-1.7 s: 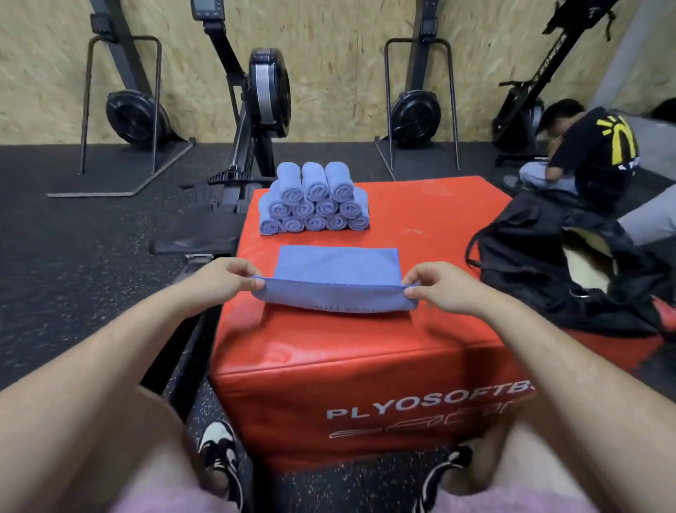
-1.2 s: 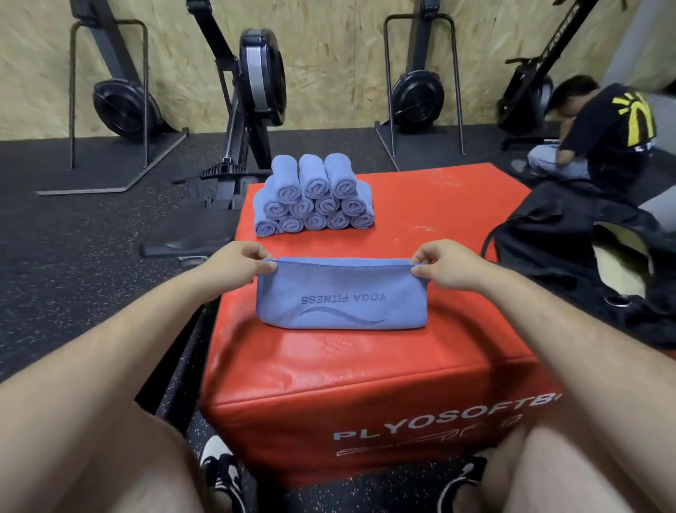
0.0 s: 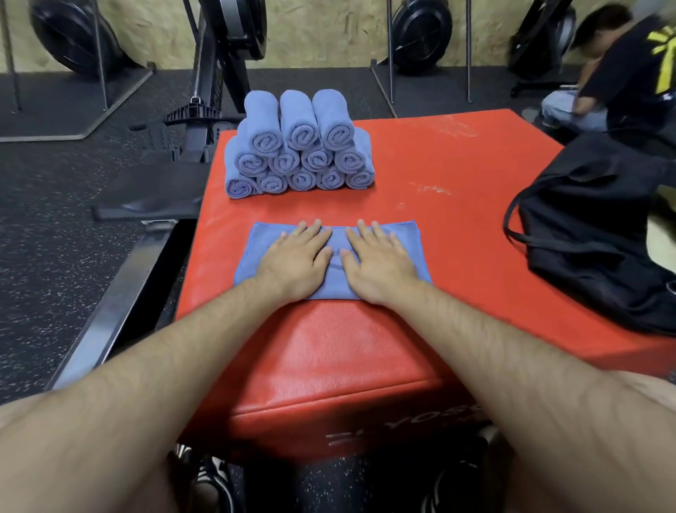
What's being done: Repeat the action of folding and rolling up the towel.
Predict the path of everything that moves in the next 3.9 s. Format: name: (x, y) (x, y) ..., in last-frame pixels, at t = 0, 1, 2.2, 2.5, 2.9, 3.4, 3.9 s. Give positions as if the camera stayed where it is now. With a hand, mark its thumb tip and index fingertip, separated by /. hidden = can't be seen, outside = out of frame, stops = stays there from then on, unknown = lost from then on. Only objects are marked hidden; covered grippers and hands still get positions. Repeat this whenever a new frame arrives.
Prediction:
blue Yoga Fitness towel: (336, 260) (329, 252) (327, 273) (325, 272) (325, 266) (324, 267) (326, 276)
left hand: (327, 247)/(326, 227) (305, 259)/(311, 246) (297, 326)/(296, 317) (300, 339)/(299, 312) (286, 306)/(296, 301) (297, 329)/(296, 307) (285, 305)/(294, 299)
right hand: (346, 251)/(351, 227) (307, 273)/(324, 258) (372, 335)/(359, 310) (368, 308)/(362, 300) (369, 298)/(358, 291) (370, 322)/(361, 304) (376, 306)/(361, 298)

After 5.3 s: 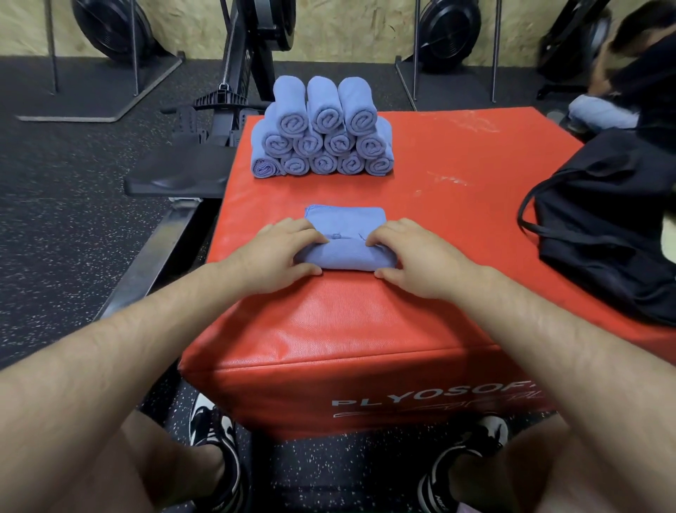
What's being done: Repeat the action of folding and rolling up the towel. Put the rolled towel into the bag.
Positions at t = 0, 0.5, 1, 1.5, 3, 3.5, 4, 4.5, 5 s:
blue Yoga Fitness towel: (344, 245) (350, 256) (350, 246) (353, 233) (334, 194) (314, 196) stops
black duffel bag: (613, 224) (613, 224) (613, 224) (613, 224) (613, 224) (613, 224) (670, 222) (594, 222) (468, 217)
left hand: (321, 270)/(326, 241) (323, 249)/(331, 242) (332, 265)/(331, 229) (332, 221)/(338, 216) (331, 203)/(328, 177) (428, 194)/(428, 168) (613, 232)/(623, 205) (581, 258)/(581, 236) (458, 258)/(460, 235)
right hand: (377, 274)/(370, 248) (383, 255)/(372, 245) (377, 266)/(372, 236) (379, 221)/(372, 211) (338, 198)/(341, 168) (432, 203)/(435, 176) (647, 234)/(663, 217) (591, 264)/(607, 242) (464, 261)/(482, 237)

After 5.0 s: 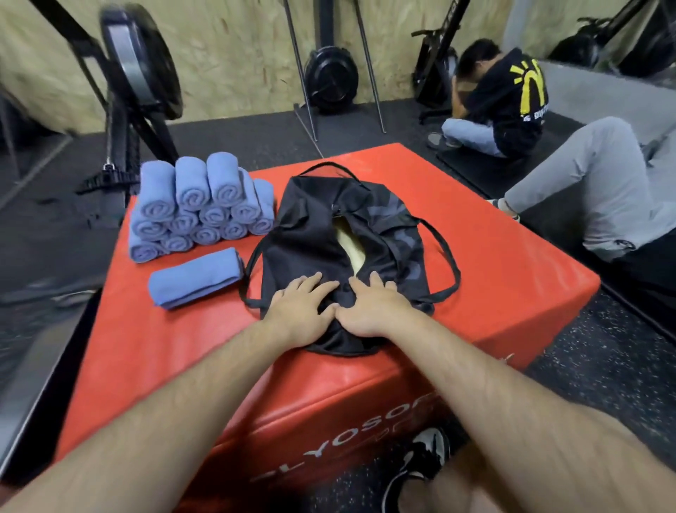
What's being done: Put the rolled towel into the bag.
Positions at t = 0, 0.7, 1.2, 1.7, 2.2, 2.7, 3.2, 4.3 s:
blue Yoga Fitness towel: (195, 277) (195, 277) (195, 277) (195, 277) (195, 277) (211, 270) (211, 277) (311, 230)
black duffel bag: (343, 259) (343, 275) (338, 266) (337, 253) (331, 267) (331, 255) stops
left hand: (336, 302)/(336, 278) (334, 228)/(309, 221) (272, 213)/(281, 190) (265, 199)/(290, 160) (291, 216)/(293, 200) (199, 262)/(205, 245) (207, 292)/(202, 257) (293, 243)/(292, 217)
right hand: (336, 306)/(353, 276) (352, 224)/(371, 224) (388, 222)/(379, 183) (397, 225)/(402, 169) (345, 231)/(350, 208) (218, 271)/(214, 258) (218, 271)/(210, 255) (325, 256)/(321, 216)

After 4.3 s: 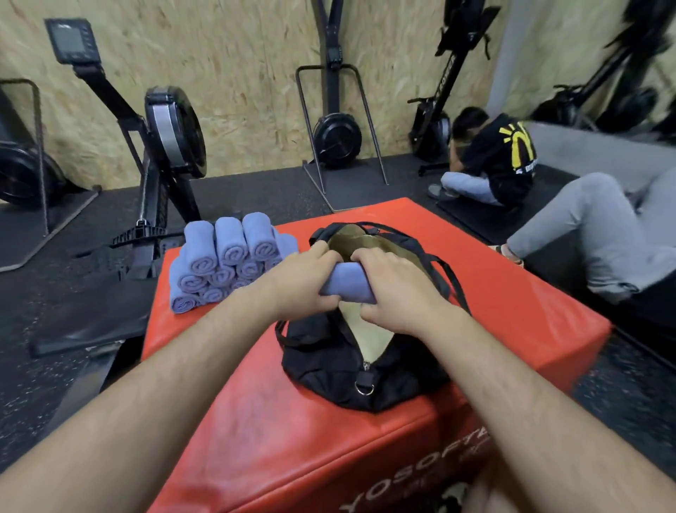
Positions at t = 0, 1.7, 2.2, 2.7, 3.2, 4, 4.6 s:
rolled blue towel: (260, 236) (260, 236) (260, 236) (260, 236) (262, 227) (365, 292) (368, 283)
left hand: (334, 295)/(331, 271) (362, 269)/(361, 257) (314, 263)/(317, 259) (257, 262)/(255, 255) (256, 239)/(257, 245) (358, 306)/(357, 280) (360, 287)/(359, 273)
right hand: (363, 306)/(359, 271) (369, 276)/(371, 257) (330, 262)/(331, 254) (262, 250)/(266, 238) (271, 236)/(276, 235) (371, 303)/(372, 279) (379, 282)/(376, 271)

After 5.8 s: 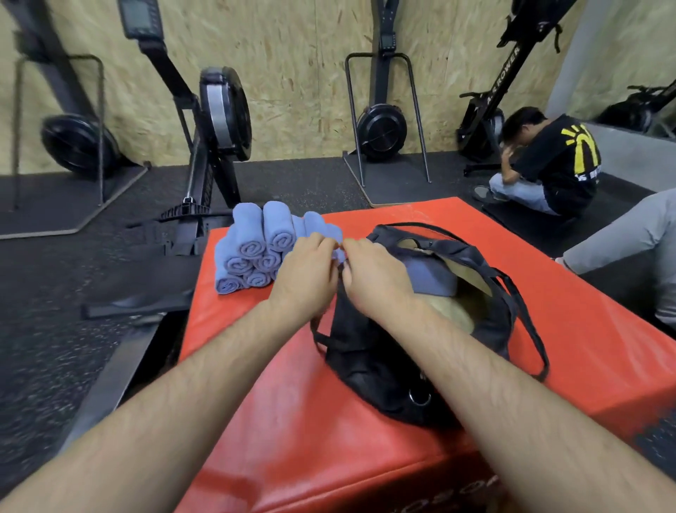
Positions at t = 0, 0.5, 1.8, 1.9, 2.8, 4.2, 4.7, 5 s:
rolled blue towel: (279, 225) (275, 218) (413, 306) (411, 307) (405, 284) (423, 282) stops
rolled blue towel: (248, 230) (248, 230) (248, 230) (248, 230) (248, 230) (268, 236) (366, 300) (412, 307)
left hand: (332, 259)/(330, 261) (273, 243)/(275, 240) (412, 314)/(403, 288) (413, 313)/(402, 290) (402, 285)/(404, 285) (268, 239)/(254, 229) (349, 319)/(363, 283) (403, 317)/(409, 286)
right hand: (349, 259)/(347, 253) (281, 227)/(282, 235) (430, 317)/(429, 294) (430, 317)/(426, 289) (415, 282)/(416, 273) (272, 254)/(279, 242) (394, 314)/(374, 280) (435, 319)/(431, 295)

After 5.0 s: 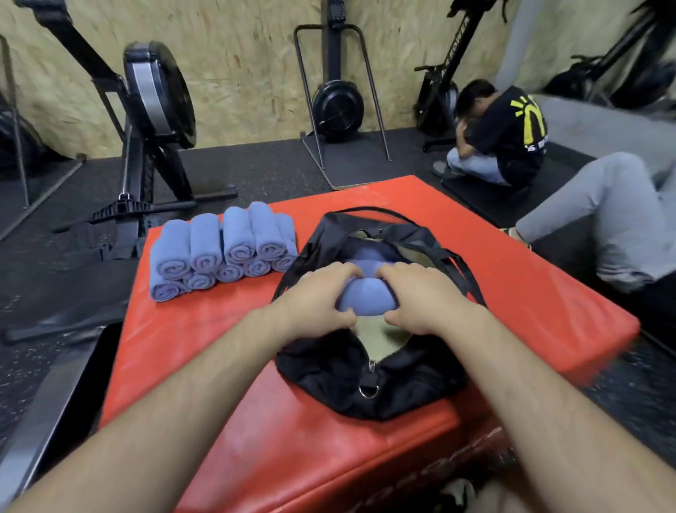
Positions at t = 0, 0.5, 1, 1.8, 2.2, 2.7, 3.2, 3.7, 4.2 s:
rolled blue towel: (368, 296) (376, 299) (370, 299) (388, 296) stops
rolled blue towel: (172, 249) (172, 249) (172, 249) (172, 249) (172, 249) (157, 239) (174, 249) (303, 322) (380, 323)
left hand: (353, 312)/(359, 278) (355, 306)/(357, 284) (351, 315)/(356, 297) (306, 292)/(310, 280) (182, 274)/(182, 262) (149, 272)/(147, 261) (181, 246)/(176, 255) (297, 340)/(304, 302) (370, 336)/(365, 303)
right hand: (387, 310)/(383, 284) (396, 306)/(391, 289) (390, 323)/(383, 300) (318, 283)/(324, 268) (190, 274)/(194, 260) (165, 265)/(173, 250) (186, 286)/(198, 266) (334, 335)/(318, 300) (394, 340)/(401, 313)

